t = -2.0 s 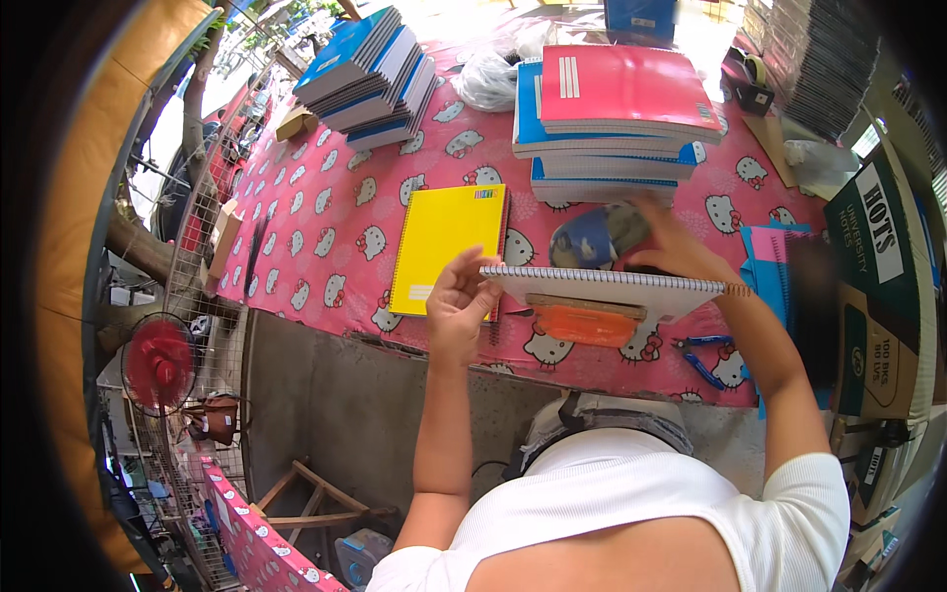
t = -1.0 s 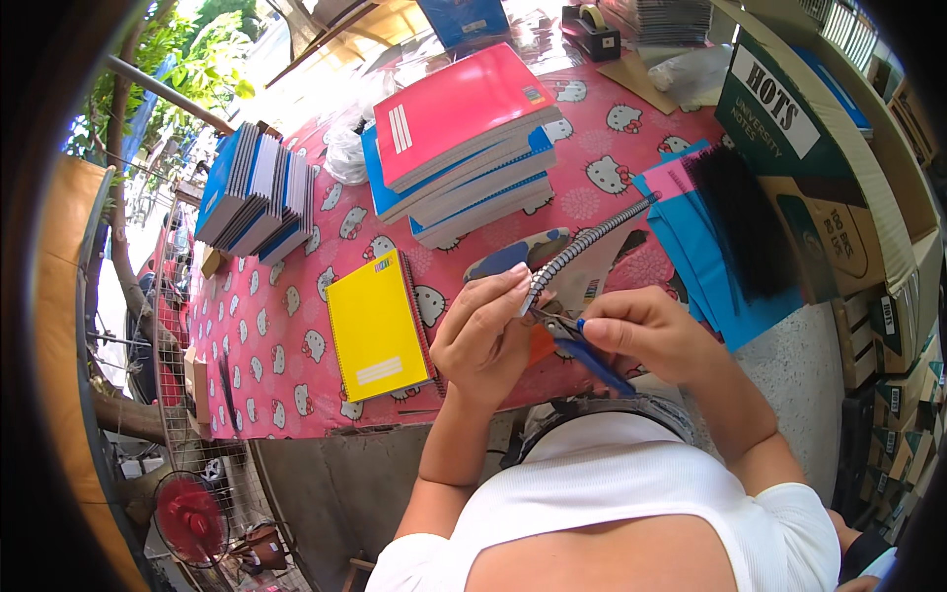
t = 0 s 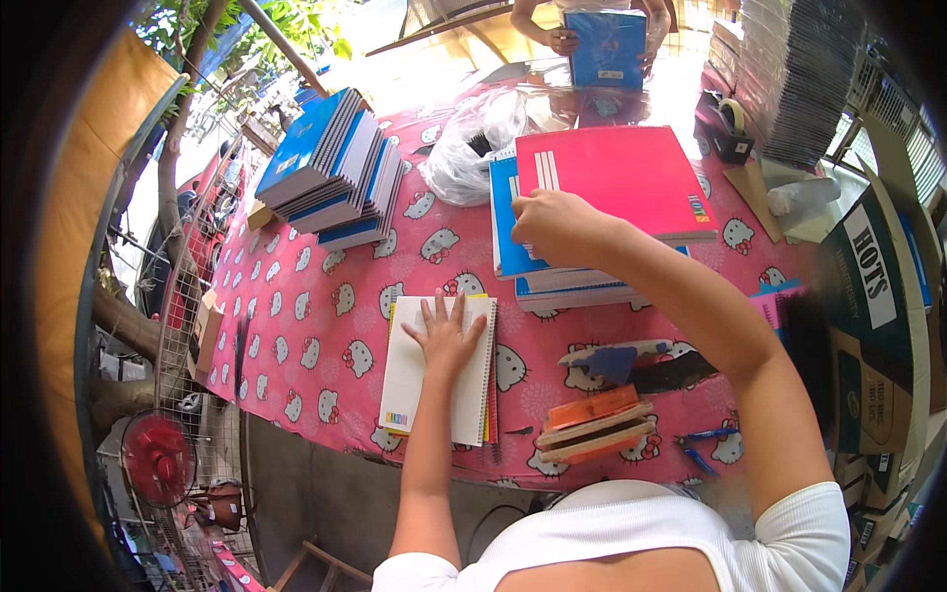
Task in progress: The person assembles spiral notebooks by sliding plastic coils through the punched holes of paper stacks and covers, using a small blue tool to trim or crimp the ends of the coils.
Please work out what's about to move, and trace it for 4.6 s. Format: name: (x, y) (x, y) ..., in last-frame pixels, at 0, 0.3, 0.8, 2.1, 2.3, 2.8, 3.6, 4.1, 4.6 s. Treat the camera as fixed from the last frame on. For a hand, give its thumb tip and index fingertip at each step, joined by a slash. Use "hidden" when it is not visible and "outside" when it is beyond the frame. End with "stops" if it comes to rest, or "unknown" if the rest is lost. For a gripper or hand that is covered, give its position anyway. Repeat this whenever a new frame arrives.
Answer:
pink notebook: (617, 181) (616, 177) (616, 175) (587, 394) (583, 413) (577, 402) (624, 432) (610, 433) (610, 431)
black plastic coil: hidden hidden hidden hidden hidden hidden (724, 412) (700, 424) (692, 422)
left hand: (482, 318)/(458, 291) (493, 304)/(487, 286) (497, 342)/(495, 319) (527, 435)/(492, 420) (525, 437)/(490, 416) (615, 434)/(555, 423) (678, 432)/(678, 416) (675, 440)/(674, 428) (667, 436)/(672, 424)
right hand: (540, 242)/(523, 237) (544, 240)/(522, 232) (534, 216)/(507, 213) (653, 400)/(654, 368) (656, 407)/(657, 378) (643, 428)/(654, 407) (725, 428)/(730, 411) (708, 443)/(707, 431) (694, 443)/(709, 426)

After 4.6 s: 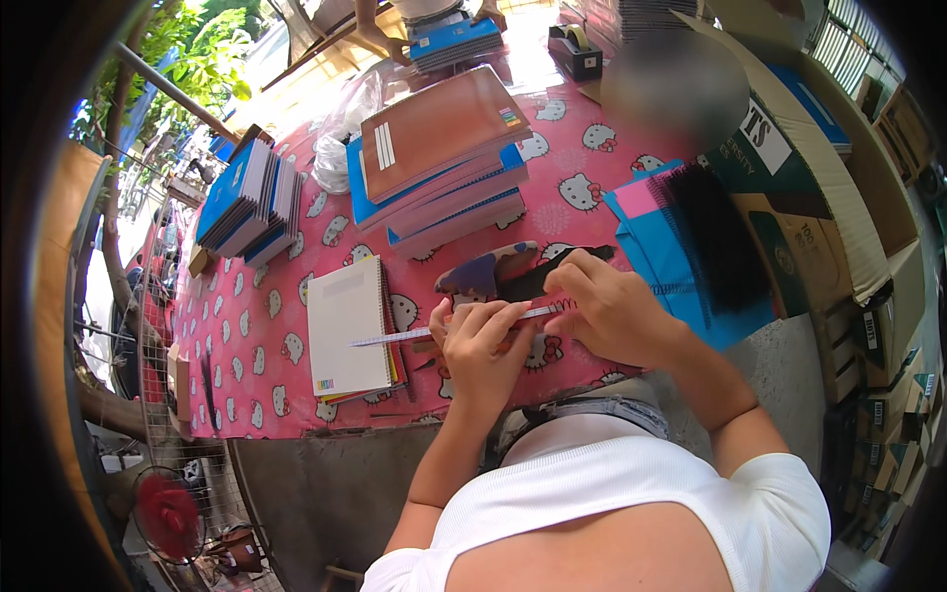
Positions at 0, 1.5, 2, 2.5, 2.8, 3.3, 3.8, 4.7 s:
blue and grey slipper: (485, 272) (571, 185) (640, 220) (540, 263) (534, 236) (499, 257) (437, 281) (453, 277)
black plastic coil: (562, 306) (588, 292) (588, 292) (588, 292) (588, 292) (588, 292) (588, 292) (503, 292)
left hand: (531, 323)/(524, 306) (530, 321)/(504, 315) (531, 320)/(507, 306) (519, 317)/(480, 288) (496, 325)/(464, 312) (451, 328)/(415, 321) (422, 330)/(364, 316) (390, 333)/(374, 321)
right hand: (551, 318)/(559, 295) (588, 216)/(562, 191) (579, 270)/(555, 226) (580, 281)/(539, 226) (555, 282)/(520, 236) (504, 276)/(481, 245) (473, 299)/(437, 263) (522, 234)/(509, 186)

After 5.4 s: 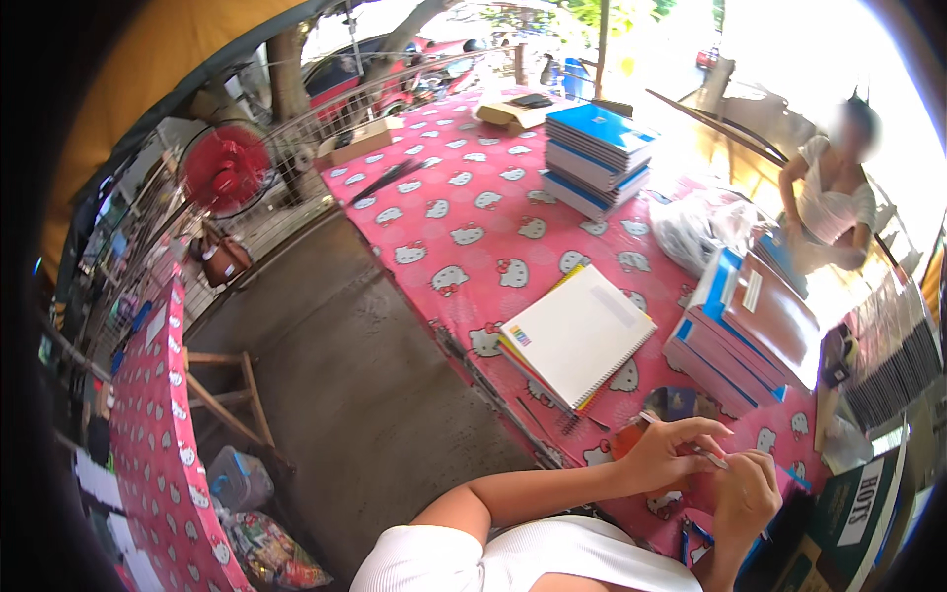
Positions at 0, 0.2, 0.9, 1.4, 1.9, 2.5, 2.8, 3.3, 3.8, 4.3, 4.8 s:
pink notebook: (713, 468) (706, 459) (713, 462) (710, 463) (711, 454) (707, 453) (707, 457) (713, 458) (707, 460) (715, 380) (570, 331)
black plastic coil: hidden hidden hidden hidden hidden hidden hidden hidden hidden (727, 349) (605, 381)
left hand: (707, 460)/(724, 435) (702, 453)/(708, 437) (685, 440)/(697, 426) (669, 431)/(676, 418) (667, 431)/(675, 418) (670, 420)/(677, 414) (669, 423)/(675, 421) (671, 422)/(674, 419) (668, 427)/(673, 418) (641, 335)/(647, 317) (503, 317)/(495, 314)
right hand: (722, 470)/(730, 459) (708, 467)/(721, 457) (702, 451)/(700, 429) (685, 444)/(685, 431) (684, 434)/(685, 422) (689, 421)/(694, 412) (685, 424)/(691, 416) (687, 426)/(684, 418) (679, 430)/(686, 419) (718, 490)/(734, 478) (647, 339)/(632, 306)

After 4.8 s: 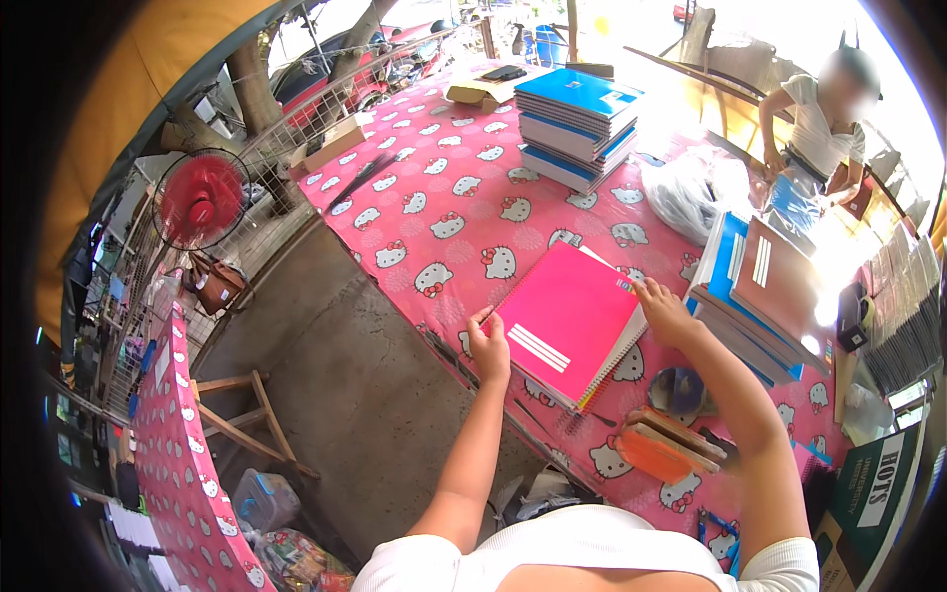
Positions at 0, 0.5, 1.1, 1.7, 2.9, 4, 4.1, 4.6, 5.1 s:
white spiral notebook: (610, 370) (600, 265) hidden hidden hidden hidden hidden hidden hidden
left hand: (495, 312)/(486, 309) (492, 322)/(491, 316) (477, 319)/(492, 320) (501, 319)/(499, 317) (490, 316)/(501, 319) (494, 316)/(502, 315) (483, 320)/(485, 317) (546, 376)/(534, 364) (686, 449)/(697, 427)
right hand: (652, 320)/(633, 285) (649, 316)/(634, 285) (638, 289)/(637, 277) (647, 275)/(640, 282) (653, 274)/(649, 291) (656, 270)/(651, 278) (648, 271)/(647, 276) (714, 297)/(712, 277) (734, 286)/(725, 273)

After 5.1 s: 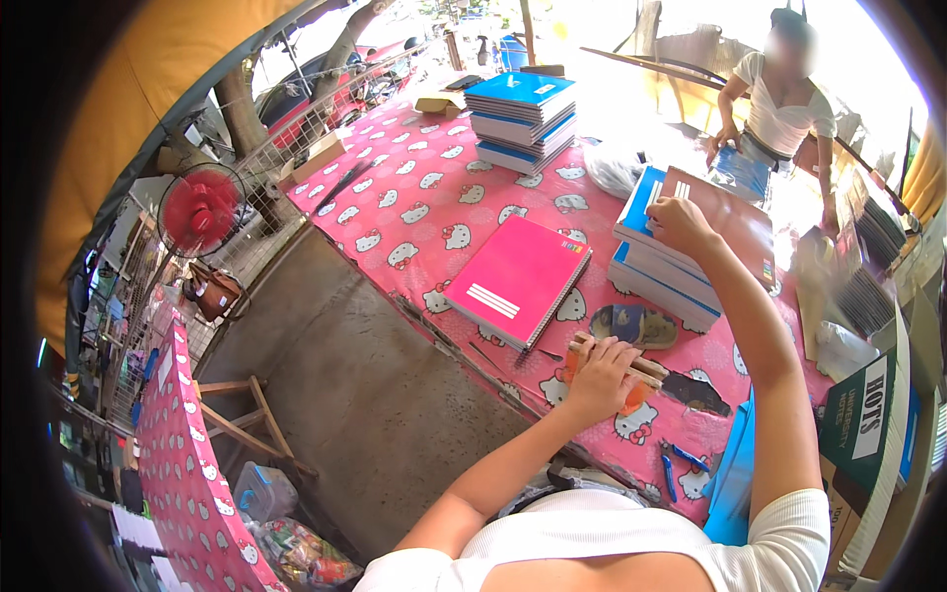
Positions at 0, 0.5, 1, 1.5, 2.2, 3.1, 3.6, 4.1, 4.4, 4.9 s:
brown notebook: (722, 226) (720, 223) (746, 185) (679, 311) (698, 335) (644, 342) (636, 344) (636, 342) (629, 344) (623, 344)
left hand: (631, 374)/(637, 349) (634, 373)/(635, 349) (625, 306)/(620, 294) (613, 321)/(610, 285) (617, 323)/(632, 300) (589, 327)/(569, 288) (688, 367)/(680, 310) (702, 368)/(706, 361) (698, 382)/(698, 371) (703, 388)/(697, 382)
right hand: (659, 225)/(649, 216) (665, 219)/(650, 210) (713, 168)/(711, 138) (733, 347)/(781, 315) (708, 377)/(711, 373) (674, 397)/(683, 376) (667, 413)/(686, 390) (769, 428)/(778, 417) (761, 413)/(768, 400) (727, 395)/(724, 385)

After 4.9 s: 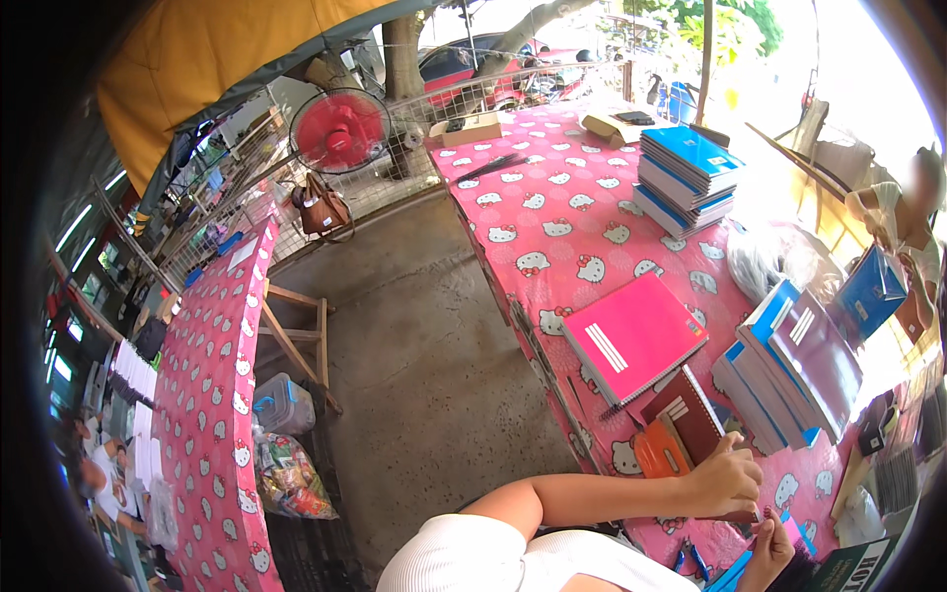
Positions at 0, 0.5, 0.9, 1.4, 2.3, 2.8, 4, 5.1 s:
brown notebook: (700, 438) (700, 442) (712, 443) (715, 451) (710, 453) stops
black plastic coil: (769, 517) (777, 519) (760, 518) (756, 532) (760, 515) (758, 505) (753, 505) hidden
left hand: (750, 508)/(748, 500) (747, 508)/(744, 500) (750, 508)/(748, 497) (747, 503)/(749, 493) (737, 500)/(751, 487) (733, 499)/(749, 486) (736, 500)/(757, 472) (722, 492)/(739, 457)
right hand: (763, 521)/(764, 511) (771, 519)/(772, 521) (754, 531)/(763, 520) (748, 525)/(758, 512) (750, 515)/(761, 510) (752, 509)/(759, 506) (742, 508)/(754, 504) (744, 436)/(755, 419)

